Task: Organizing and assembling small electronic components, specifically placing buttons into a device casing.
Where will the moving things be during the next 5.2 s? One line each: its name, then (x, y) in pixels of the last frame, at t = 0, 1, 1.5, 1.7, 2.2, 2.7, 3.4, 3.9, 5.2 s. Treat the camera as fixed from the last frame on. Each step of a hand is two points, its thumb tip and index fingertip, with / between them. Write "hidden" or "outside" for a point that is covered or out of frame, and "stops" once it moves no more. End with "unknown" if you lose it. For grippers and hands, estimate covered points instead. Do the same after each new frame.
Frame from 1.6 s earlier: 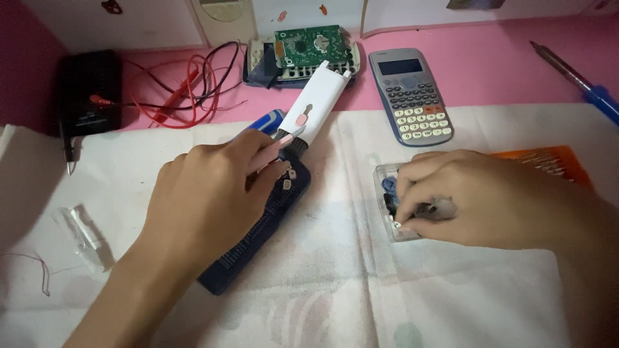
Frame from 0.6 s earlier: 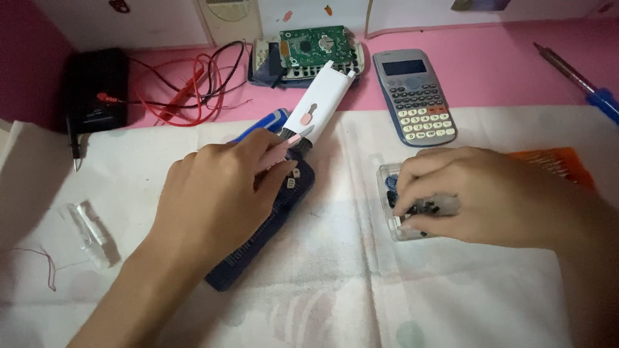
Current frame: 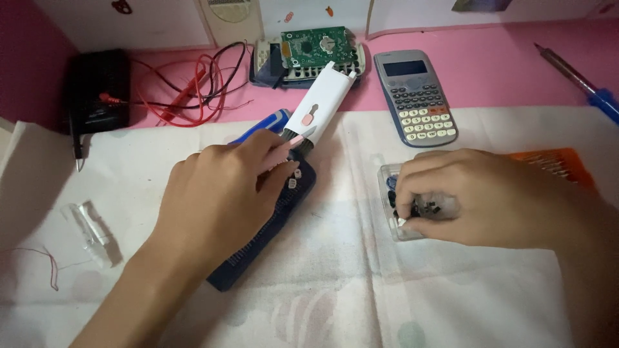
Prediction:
pink cleaning pen with grey tip: (277, 155) (339, 182) (339, 179) (337, 168) (350, 181) (362, 188) (360, 189) (363, 185) (360, 182)
small white calculator button: (401, 221) (378, 187) (380, 183) (383, 153) (379, 158) (384, 161) (391, 166) hidden (384, 165)
left hand: (286, 165)/(269, 158) (372, 199)/(370, 190) (379, 200)/(378, 176) (356, 178)/(377, 153) (362, 185)/(375, 119) (370, 196)/(389, 124) (371, 198)/(394, 129) (369, 194)/(390, 126) (363, 197)/(388, 127)
right hand: (405, 223)/(414, 224) (385, 197)/(392, 182) (391, 174)/(377, 165) (397, 146)/(370, 156) (384, 166)/(378, 144) (390, 166)/(390, 135) (389, 170)/(392, 136) (387, 166)/(390, 133) (384, 169)/(383, 135)

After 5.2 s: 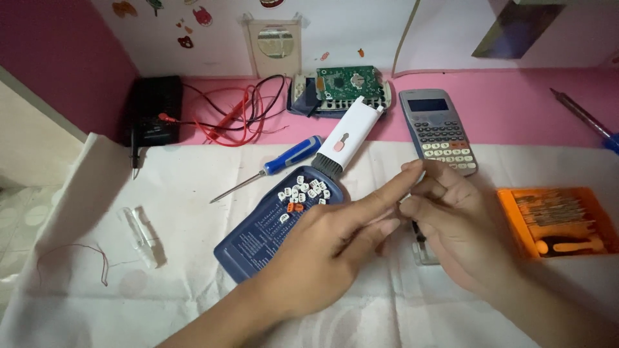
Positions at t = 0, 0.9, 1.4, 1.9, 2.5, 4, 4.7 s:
right hand: (405, 201)/(404, 170) (406, 199)/(408, 171) (405, 198)/(408, 169) (403, 201)/(392, 189) (401, 205)/(392, 197) (400, 206)/(400, 176) (413, 196)/(415, 162)

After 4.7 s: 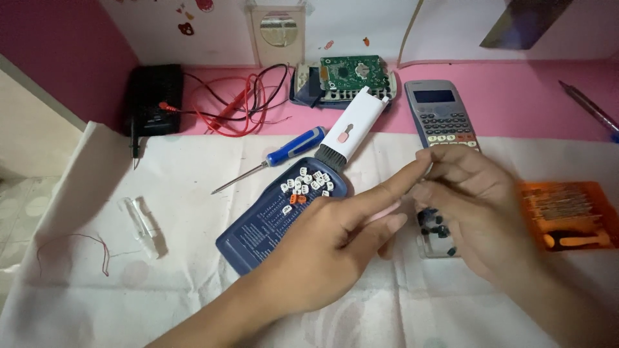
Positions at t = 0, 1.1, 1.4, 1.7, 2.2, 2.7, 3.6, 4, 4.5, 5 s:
left hand: (391, 222)/(424, 154) (392, 215)/(416, 154) (391, 208)/(408, 151) (399, 217)/(423, 157) (402, 220)/(422, 156) (407, 219)/(430, 156) (398, 217)/(422, 156) (399, 218)/(419, 157) (398, 218)/(420, 156) (396, 215)/(420, 152)
right hand: (420, 189)/(422, 154) (411, 196)/(407, 185) (408, 190)/(402, 180) (412, 193)/(419, 190) (420, 190)/(415, 177) (429, 181)/(425, 188) (411, 193)/(404, 184) (415, 191)/(410, 184) (417, 191)/(410, 180) (416, 194)/(407, 177)

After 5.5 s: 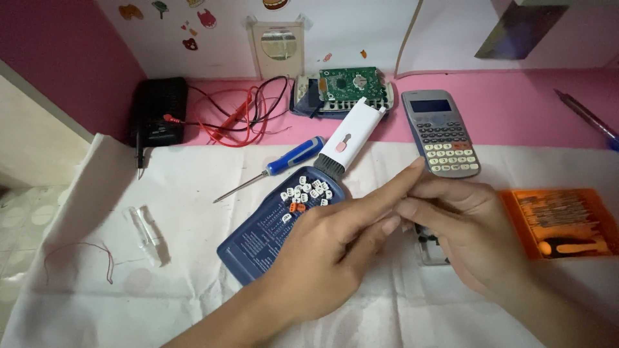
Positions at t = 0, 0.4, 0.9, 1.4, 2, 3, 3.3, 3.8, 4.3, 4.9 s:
small white calculator button: hidden hidden hidden (412, 188) (409, 189) (406, 190) (412, 193) (411, 189) (401, 199) (401, 200)
left hand: (391, 222)/(417, 163) (380, 228)/(419, 166) (387, 220)/(414, 161) (389, 221)/(412, 161) stops
right hand: (405, 204)/(396, 190) (412, 201)/(401, 173) (407, 203)/(400, 181) (412, 201)/(409, 185) (407, 199)/(405, 167) (408, 198)/(400, 188) (411, 198)/(409, 189) (414, 192)/(410, 190) (404, 202)/(397, 199) (402, 204)/(387, 197)

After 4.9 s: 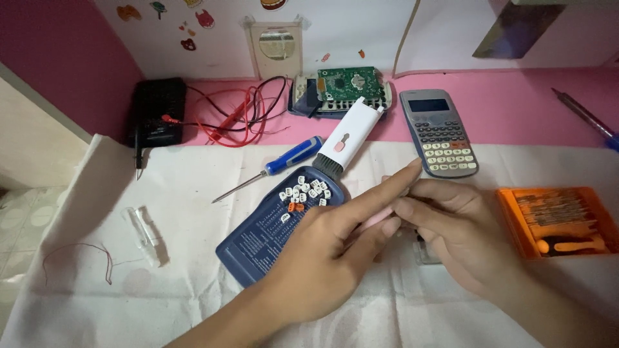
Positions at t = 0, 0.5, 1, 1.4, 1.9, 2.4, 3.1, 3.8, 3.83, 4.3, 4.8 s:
right hand: (401, 204)/(386, 197) (403, 206)/(392, 192) (405, 202)/(387, 187) (406, 199)/(391, 193) (405, 201)/(393, 178) (408, 198)/(389, 178) (409, 197)/(406, 192) (401, 204)/(390, 195) (401, 205)/(390, 195) (406, 198)/(395, 169) (400, 204)/(393, 175)

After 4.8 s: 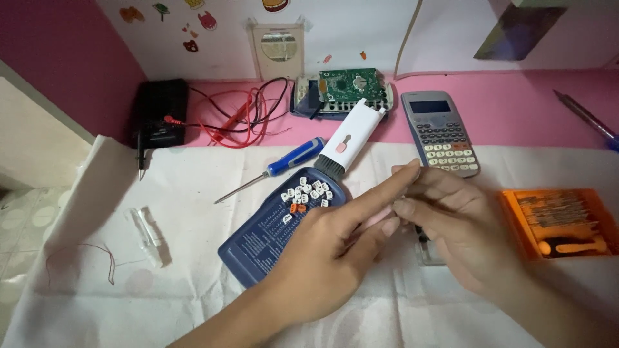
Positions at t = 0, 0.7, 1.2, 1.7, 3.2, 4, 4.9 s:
pink cleaning pen with grey tip: (378, 216) (383, 219) (385, 220) (379, 217) (376, 212) (377, 211) (372, 205)
left hand: (390, 223)/(412, 166) (394, 229)/(418, 170) (394, 230)/(418, 173) (388, 224)/(413, 169) (388, 220)/(409, 163) (390, 218)/(409, 160) (401, 216)/(405, 207)
right hand: (401, 204)/(394, 176) (410, 198)/(404, 160) (404, 209)/(391, 170) (404, 207)/(395, 162) (405, 198)/(399, 184) (407, 196)/(390, 184) (405, 215)/(387, 208)

